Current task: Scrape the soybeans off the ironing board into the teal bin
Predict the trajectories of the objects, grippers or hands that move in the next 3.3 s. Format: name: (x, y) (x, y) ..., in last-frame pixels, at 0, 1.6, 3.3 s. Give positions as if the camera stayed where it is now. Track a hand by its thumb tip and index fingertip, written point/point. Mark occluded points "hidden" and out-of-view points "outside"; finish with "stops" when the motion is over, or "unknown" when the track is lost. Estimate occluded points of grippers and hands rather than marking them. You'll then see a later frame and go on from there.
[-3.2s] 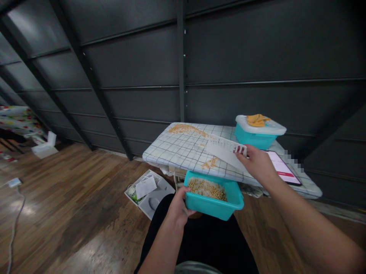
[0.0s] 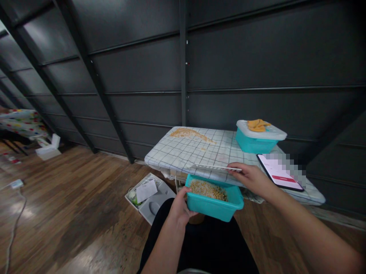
white slotted plastic scraper: (212, 170) (212, 133) (210, 142)
right hand: (229, 171)/(225, 170) (220, 134)/(221, 132) (219, 142)/(220, 141)

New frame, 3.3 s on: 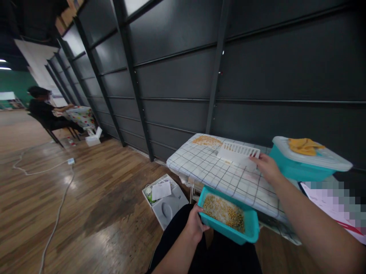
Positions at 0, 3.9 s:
white slotted plastic scraper: (237, 155) (235, 141)
left hand: (202, 208)/(206, 204) (207, 196)/(206, 198)
right hand: (249, 157)/(249, 155) (249, 138)/(247, 137)

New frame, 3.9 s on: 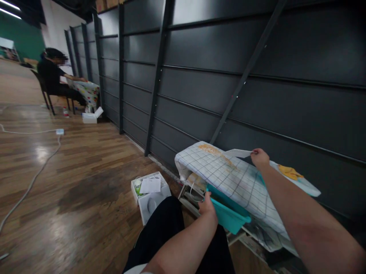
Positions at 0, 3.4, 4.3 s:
white slotted plastic scraper: (237, 154) (219, 150) (222, 155)
right hand: (249, 153)/(248, 153) (230, 147)/(227, 148) (232, 153)/(228, 154)

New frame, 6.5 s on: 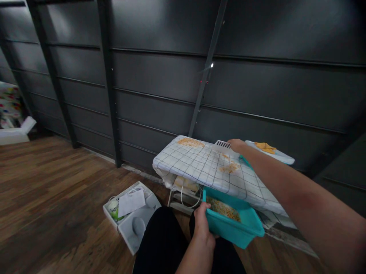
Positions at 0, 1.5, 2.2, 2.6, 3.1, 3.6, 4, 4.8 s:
open teal plastic bin: (232, 218) hidden (235, 223) (236, 225) (236, 222) (235, 221) (233, 217) (229, 216)
white slotted plastic scraper: hidden (221, 154) (204, 151) (211, 158) (221, 164) (253, 157) (255, 166) (248, 170)

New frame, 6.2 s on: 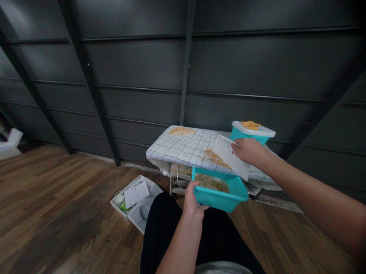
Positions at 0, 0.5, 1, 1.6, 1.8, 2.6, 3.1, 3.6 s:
white slotted plastic scraper: (230, 154) (232, 156) (224, 145) (218, 135) (218, 136) (213, 147) (213, 151) (210, 152)

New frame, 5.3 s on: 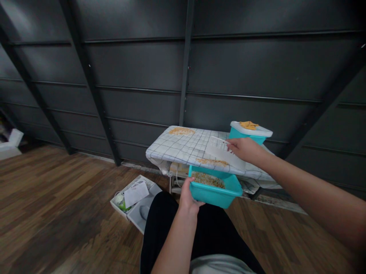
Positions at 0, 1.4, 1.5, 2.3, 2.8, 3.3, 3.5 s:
white slotted plastic scraper: hidden (206, 160) (207, 162) (219, 153) (234, 143) (235, 146) (235, 146)
left hand: (193, 177)/(199, 179) (191, 177)/(197, 178) (191, 178)/(197, 179) (190, 178)/(195, 179) (193, 181)/(197, 181) (196, 185)/(199, 185) (195, 185)/(198, 185)

